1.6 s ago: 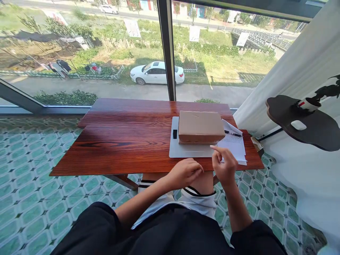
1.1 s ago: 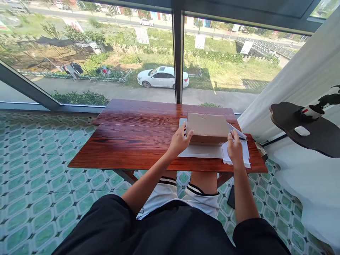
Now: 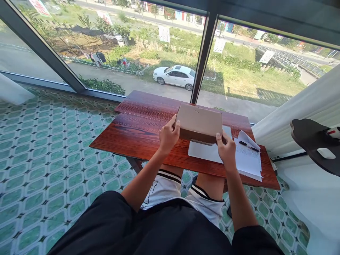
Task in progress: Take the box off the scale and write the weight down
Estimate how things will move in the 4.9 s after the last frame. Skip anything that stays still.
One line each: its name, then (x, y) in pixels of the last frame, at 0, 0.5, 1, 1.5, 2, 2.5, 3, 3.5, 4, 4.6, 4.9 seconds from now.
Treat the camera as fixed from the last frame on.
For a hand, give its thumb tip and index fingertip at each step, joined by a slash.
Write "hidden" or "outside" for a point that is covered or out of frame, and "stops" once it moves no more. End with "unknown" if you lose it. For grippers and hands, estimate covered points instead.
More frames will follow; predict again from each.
brown cardboard box: (199, 124) (169, 123) (164, 126) (164, 129) stops
left hand: (178, 122)/(176, 115) (149, 121)/(145, 115) (144, 125)/(141, 119) (145, 127)/(143, 122) (145, 128)/(143, 123) (145, 128)/(142, 122) (165, 131)/(164, 120) (220, 164)/(231, 160) (241, 183)/(250, 181) (240, 187)/(248, 186) (239, 187)/(249, 186)
right hand: (217, 134)/(219, 128) (188, 132)/(189, 125) (182, 134)/(182, 128) (181, 136)/(184, 131) (181, 138)/(185, 133) (183, 142)/(186, 133) (211, 146)/(209, 140) (244, 149)/(242, 146) (262, 151)/(258, 148) (255, 151)/(253, 149) (256, 149)/(255, 149)

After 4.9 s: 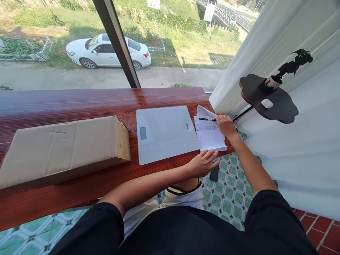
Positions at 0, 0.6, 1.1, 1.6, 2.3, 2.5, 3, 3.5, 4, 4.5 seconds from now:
black and white pen: (209, 120) (215, 126) (212, 130) (217, 127) (227, 137) (225, 139) (224, 132) (213, 126) stops
right hand: (217, 120)/(216, 120) (206, 122)/(205, 123) (199, 126)/(203, 131) (204, 123)/(206, 129) (216, 135)/(224, 131) (216, 136)/(223, 132) (214, 124)/(211, 123) (205, 122)/(200, 127) (206, 119)/(207, 125) (200, 123)/(205, 129)

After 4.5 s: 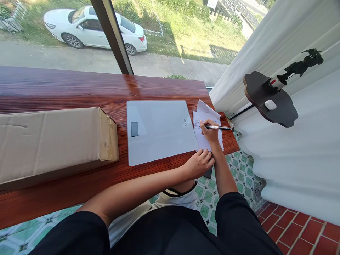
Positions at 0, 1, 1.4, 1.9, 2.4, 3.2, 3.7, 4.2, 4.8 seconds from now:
black and white pen: (216, 127) (210, 126) (210, 126) (210, 127) (211, 126) (211, 125) (222, 131) (207, 113) (204, 117)
right hand: (199, 121)/(204, 128) (196, 123)/(200, 131) (196, 123)/(201, 131) (197, 123)/(201, 131) (197, 122)/(201, 130) (198, 123)/(201, 130) (213, 116)/(213, 122) (216, 119)/(217, 115) (215, 116)/(214, 116)

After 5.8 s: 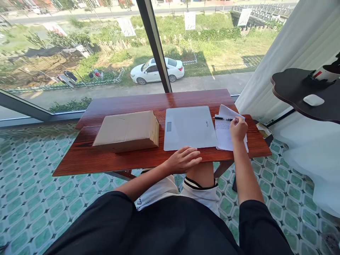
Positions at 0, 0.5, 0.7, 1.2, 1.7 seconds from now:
left hand: (193, 162)/(200, 160) (133, 156)/(132, 157) (86, 160)/(74, 158) (82, 152)/(84, 147) (92, 146)/(93, 142)

